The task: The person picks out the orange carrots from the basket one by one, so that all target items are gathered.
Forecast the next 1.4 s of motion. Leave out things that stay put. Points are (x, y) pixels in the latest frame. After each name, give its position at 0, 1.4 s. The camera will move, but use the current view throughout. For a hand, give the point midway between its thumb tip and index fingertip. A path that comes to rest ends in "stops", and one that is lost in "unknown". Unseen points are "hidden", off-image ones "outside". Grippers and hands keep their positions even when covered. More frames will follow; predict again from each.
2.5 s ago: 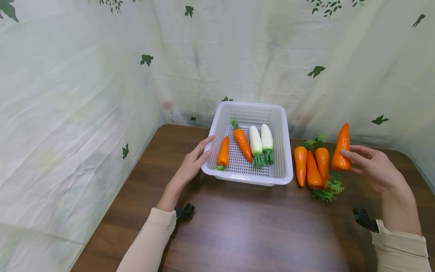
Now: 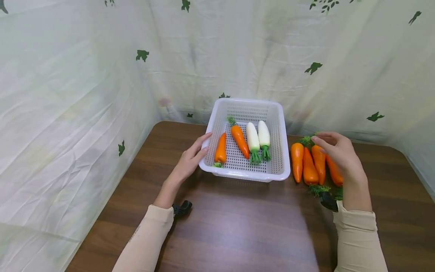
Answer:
right hand: (309, 136) (255, 108)

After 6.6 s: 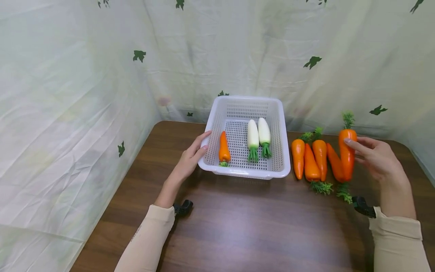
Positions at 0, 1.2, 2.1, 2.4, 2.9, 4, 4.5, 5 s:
orange toy carrot: (347, 153) (346, 161) (342, 161) stops
right hand: (337, 141) (341, 154) (340, 155) (343, 154) (343, 138) (279, 109) (255, 106) (234, 120)

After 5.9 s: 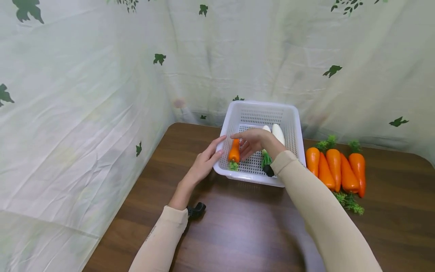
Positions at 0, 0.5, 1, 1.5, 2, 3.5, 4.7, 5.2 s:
orange toy carrot: (235, 151) (234, 142) (235, 135) (247, 133) (261, 143) (341, 148) hidden (374, 178)
right hand: (229, 141) (226, 139) (227, 134) (243, 130) (257, 140) (337, 149) unknown

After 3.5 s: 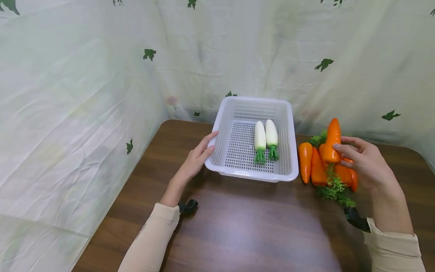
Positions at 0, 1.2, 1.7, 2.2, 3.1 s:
orange toy carrot: (332, 143) hidden (366, 172) stops

